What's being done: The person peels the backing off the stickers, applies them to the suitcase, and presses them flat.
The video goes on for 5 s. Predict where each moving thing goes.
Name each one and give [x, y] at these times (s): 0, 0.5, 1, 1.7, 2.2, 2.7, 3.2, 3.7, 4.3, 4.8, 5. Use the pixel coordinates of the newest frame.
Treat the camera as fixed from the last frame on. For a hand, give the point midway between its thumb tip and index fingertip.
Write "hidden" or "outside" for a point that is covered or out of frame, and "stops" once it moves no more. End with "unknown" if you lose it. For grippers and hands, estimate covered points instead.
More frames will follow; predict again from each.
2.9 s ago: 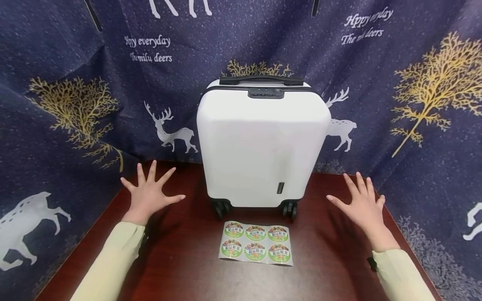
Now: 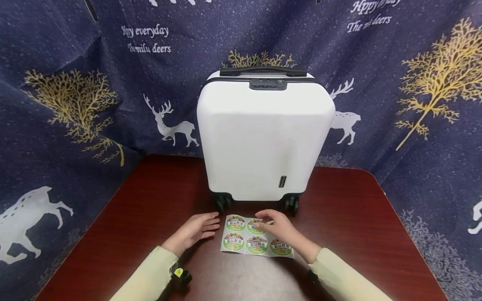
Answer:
left hand: [215, 217] [216, 215] [217, 215] [217, 217] [226, 221] [225, 223] [225, 224] [225, 226] [227, 222] stops
right hand: [255, 222] [248, 221] [244, 222] [244, 224] [243, 225] [242, 225] [237, 223] [233, 223] stops

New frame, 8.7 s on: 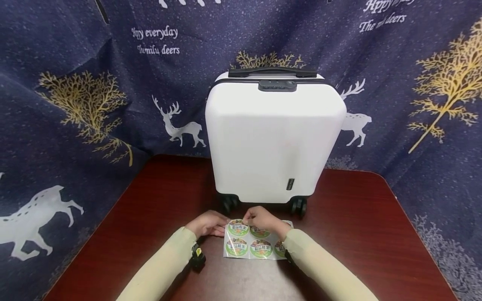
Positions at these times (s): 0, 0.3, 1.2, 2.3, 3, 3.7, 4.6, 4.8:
round green fruit sticker: [238, 227] [238, 227] [239, 226] [239, 226] [237, 224] [237, 211] [238, 173] [239, 165]
right hand: [243, 224] [243, 223] [244, 222] [243, 222] [240, 220] [239, 205] [243, 168] [242, 160]

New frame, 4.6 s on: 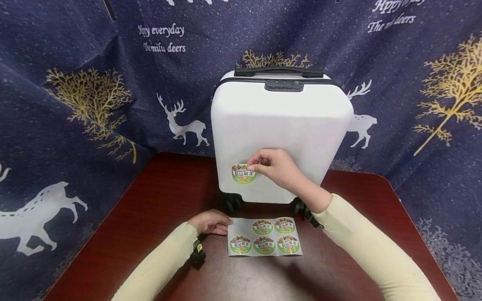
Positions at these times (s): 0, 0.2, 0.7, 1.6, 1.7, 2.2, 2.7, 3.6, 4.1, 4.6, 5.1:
round green fruit sticker: [243, 173] [244, 165] [244, 152] [241, 144] [241, 144] [241, 142] stops
right hand: [248, 167] [248, 159] [248, 147] [244, 140] stops

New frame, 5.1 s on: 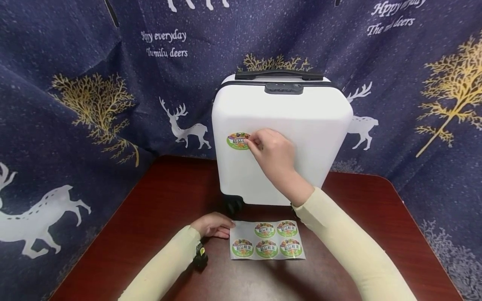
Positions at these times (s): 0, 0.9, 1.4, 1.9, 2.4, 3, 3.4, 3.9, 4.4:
right hand: [247, 140] [255, 176] [263, 195] [266, 211] [268, 219] [267, 226] [265, 225] [267, 229] [266, 233]

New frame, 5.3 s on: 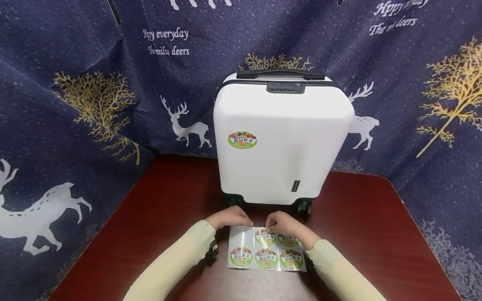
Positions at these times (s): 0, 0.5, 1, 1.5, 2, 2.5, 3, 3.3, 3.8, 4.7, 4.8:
right hand: [266, 232] [266, 234] [261, 230] [258, 229] [259, 228] [260, 226] [259, 225] [259, 225] [262, 226] stops

